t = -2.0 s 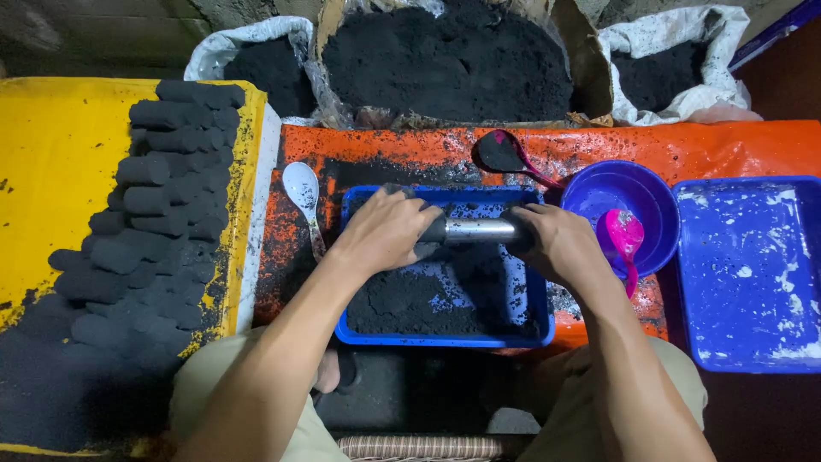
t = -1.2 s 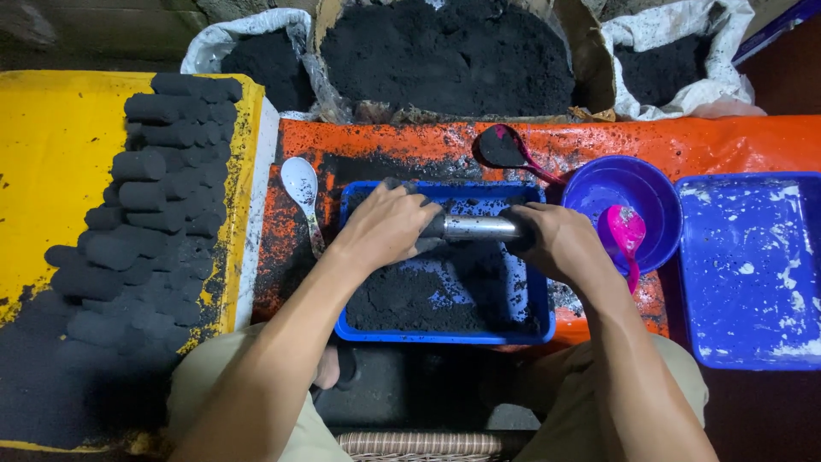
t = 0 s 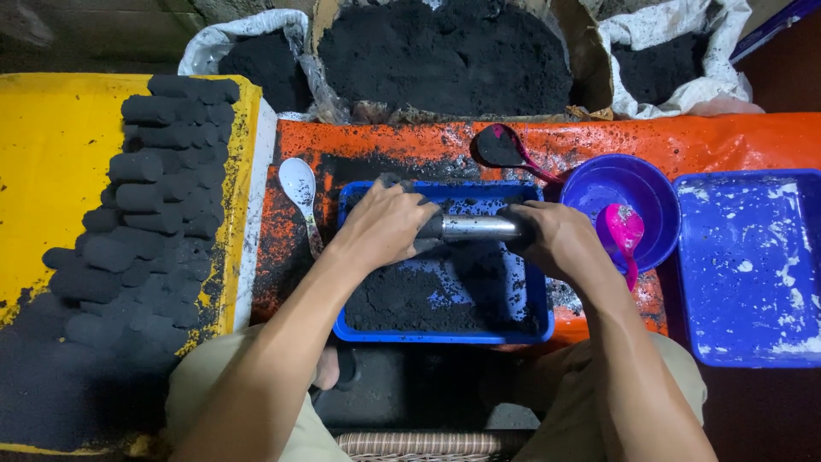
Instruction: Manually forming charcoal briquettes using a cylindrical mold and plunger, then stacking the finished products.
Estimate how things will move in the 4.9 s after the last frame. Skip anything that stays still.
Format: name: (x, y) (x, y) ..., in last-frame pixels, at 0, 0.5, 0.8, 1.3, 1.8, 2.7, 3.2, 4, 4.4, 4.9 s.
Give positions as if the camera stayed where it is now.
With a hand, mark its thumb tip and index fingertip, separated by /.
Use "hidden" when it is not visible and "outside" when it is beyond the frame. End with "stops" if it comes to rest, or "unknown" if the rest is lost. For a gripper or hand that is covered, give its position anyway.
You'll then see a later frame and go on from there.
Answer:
cylindrical metal mold: (478, 227) (479, 226) (481, 225) (481, 227) (483, 228) (489, 237) (489, 243) (490, 258) stops
black plunger rod: (522, 230) (523, 228) (524, 228) (524, 229) (527, 231) (526, 236) (526, 244) (531, 260) stops
cylindrical charcoal briquette: (430, 226) (431, 224) (432, 224) (431, 226) (431, 228) (419, 234) (348, 205) (54, 316) (60, 314) (43, 324)
left hand: (405, 247)/(429, 212) (407, 242)/(429, 210) (409, 241)/(430, 209) (407, 239)/(432, 209) (403, 242)/(428, 215) (397, 249)/(422, 218) (339, 231)/(354, 194) (68, 360)/(69, 301) (59, 356)/(70, 301) (78, 347)/(7, 302)
right hand: (522, 248)/(502, 215) (518, 247)/(504, 216) (518, 245)/(505, 214) (521, 248)/(505, 214) (525, 248)/(507, 213) (525, 253)/(517, 240) (530, 263)/(523, 253) (527, 280)/(521, 271) stops

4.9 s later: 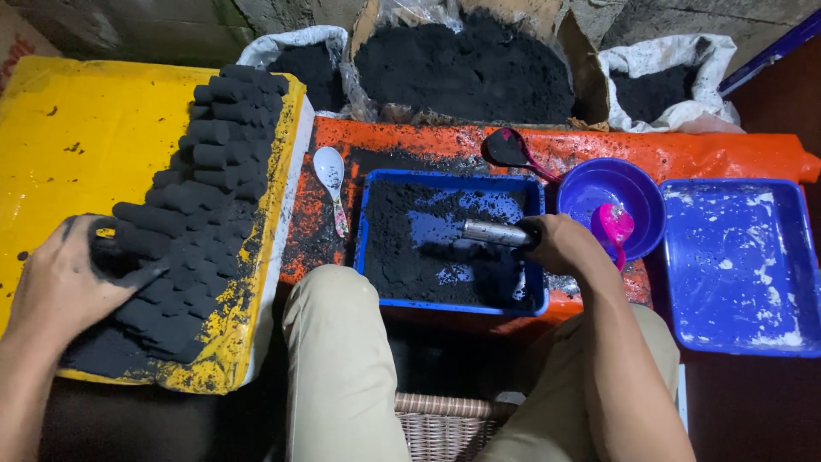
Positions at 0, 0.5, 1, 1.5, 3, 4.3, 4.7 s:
cylindrical metal mold: (495, 234) (494, 233) (494, 233) (498, 229) (459, 197) (442, 203) (441, 207)
black plunger rod: (530, 235) (529, 235) (529, 235) (533, 231) (528, 212) (501, 215) (504, 212)
cylindrical charcoal briquette: (115, 258) (125, 260) (129, 262) (138, 253) stops
left hand: (153, 268)/(105, 225) (164, 251)/(89, 222) (175, 248)/(85, 223) (161, 226)/(113, 197) (425, 198)/(452, 176) (428, 214)/(448, 189) (432, 218)/(449, 207)
right hand: (529, 251)/(521, 244) (524, 251)/(522, 248) (524, 249)/(518, 243) (529, 245)/(521, 237) (540, 237)/(535, 209) (517, 240)/(507, 209) (534, 238)/(518, 208)

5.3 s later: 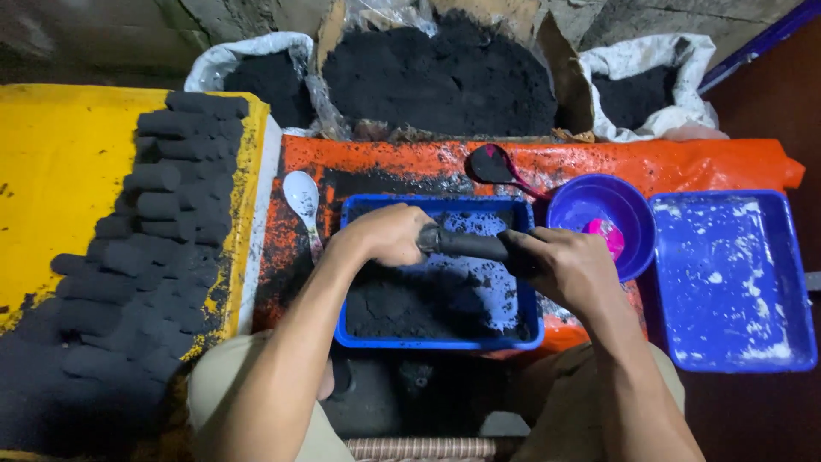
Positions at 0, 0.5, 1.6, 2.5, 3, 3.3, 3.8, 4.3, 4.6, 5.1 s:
cylindrical metal mold: (423, 239) (396, 185) (442, 220) (455, 254) (440, 238) (432, 238) (454, 250) (445, 237) (450, 247) (435, 233)
black plunger rod: (495, 249) (536, 238) (541, 236) (538, 247) (531, 238) (523, 239) (504, 255) stops
left hand: (413, 260)/(429, 246) (386, 202)/(399, 171) (477, 226)/(466, 213) (455, 263)/(463, 246) (425, 255)/(440, 237) (417, 252)/(432, 238) (434, 252)/(447, 242) (428, 245)/(433, 237) (429, 245)/(430, 245) (420, 242)/(425, 230)
right hand: (533, 276)/(514, 243) (550, 269)/(549, 238) (529, 252)/(536, 227) (561, 229)/(569, 229) (548, 259)/(556, 232) (542, 255)/(549, 224) (497, 279)/(492, 265) (518, 281)/(519, 225) (510, 283)/(504, 230) (528, 276)/(520, 235)

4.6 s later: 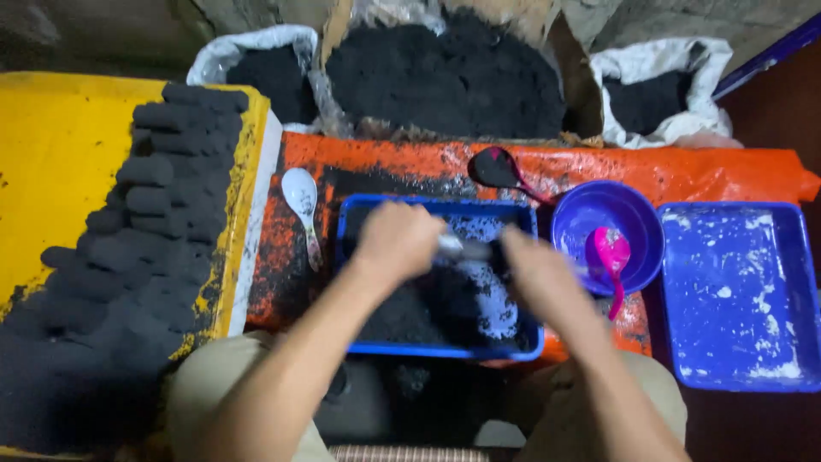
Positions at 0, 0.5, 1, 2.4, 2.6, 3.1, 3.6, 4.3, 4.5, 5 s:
cylindrical metal mold: (445, 245) (431, 231) (425, 226) (412, 236) (410, 218) (409, 199) (441, 213) (463, 230) (457, 229) (453, 229)
black plunger rod: (498, 255) (502, 250) (516, 251) (503, 241) stops
left hand: (424, 243)/(425, 243) (415, 239)/(421, 227) (407, 225)/(414, 218) (424, 230)/(429, 205) (428, 237)/(433, 186) (412, 221)/(418, 167) (444, 235)/(434, 205) (417, 283)/(395, 243) (390, 277)/(392, 250) (406, 216)/(408, 208)
right hand: (507, 284)/(503, 229) (525, 278)/(519, 236) (544, 275)/(545, 239) (446, 261)/(474, 219) (418, 258)/(411, 248) (367, 283)/(357, 242) (419, 257)/(425, 230) (452, 250)/(461, 229) (445, 251)/(459, 226) (442, 253)/(457, 226)

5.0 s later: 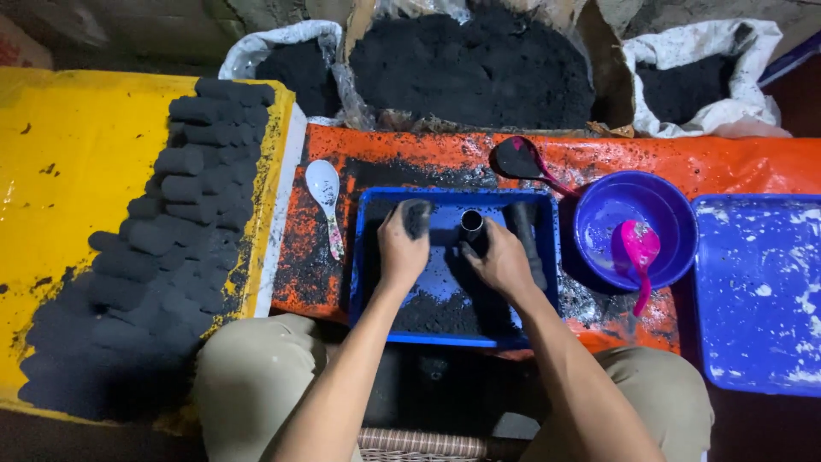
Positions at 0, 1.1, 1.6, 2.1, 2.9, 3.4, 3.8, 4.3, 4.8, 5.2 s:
cylindrical metal mold: (472, 227) (478, 239) (479, 241) (475, 232) (489, 224) (486, 233) stops
left hand: (425, 214)/(426, 206) (460, 231)/(472, 192) (472, 234)/(485, 197) (471, 223)/(472, 202) (444, 254)/(420, 215) (447, 268)/(424, 221) (456, 290)/(452, 237) (436, 258)/(440, 232) (469, 240)/(473, 202) (491, 252)/(474, 208)

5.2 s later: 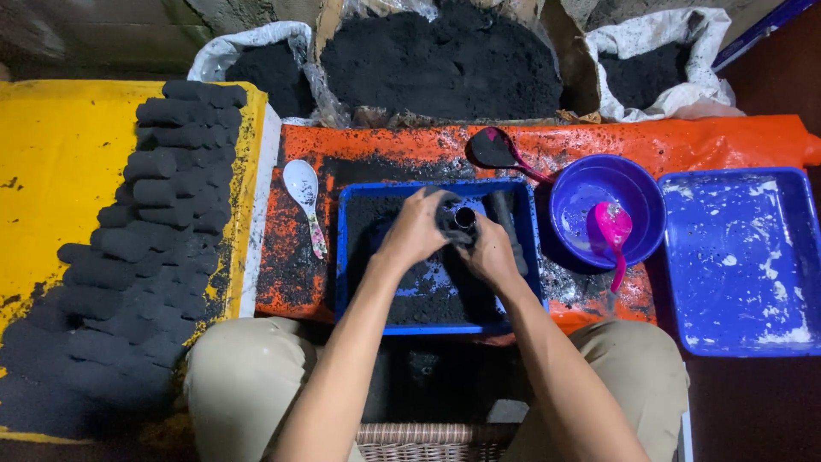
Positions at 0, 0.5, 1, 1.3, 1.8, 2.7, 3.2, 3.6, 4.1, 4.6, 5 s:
cylindrical metal mold: (464, 223) (475, 229) (463, 228) (459, 230) (461, 228) (469, 231) (482, 220) (470, 227) (449, 236) stops
black plunger rod: (505, 225) (505, 225) (505, 225) (505, 225) (505, 225) (505, 225) (505, 225) (505, 225) (505, 225) (499, 226) (489, 207)
left hand: (471, 238)/(452, 197) (439, 249)/(436, 240) (418, 254)/(412, 231) (420, 233)/(412, 220) (464, 228)/(461, 204) (463, 228)/(477, 190) (451, 247)/(440, 213) (405, 255)/(407, 234) (458, 258)/(423, 209) (445, 243)/(442, 222) (437, 255)/(438, 223)
right hand: (451, 244)/(461, 225) (464, 248)/(472, 235) (453, 247)/(461, 231) (450, 249)/(460, 236) (445, 243)/(457, 235) (453, 246)/(461, 236) (467, 241)/(477, 226) (461, 243)/(471, 231) (444, 258)/(450, 242) (505, 258)/(514, 229) (502, 213)/(517, 202)

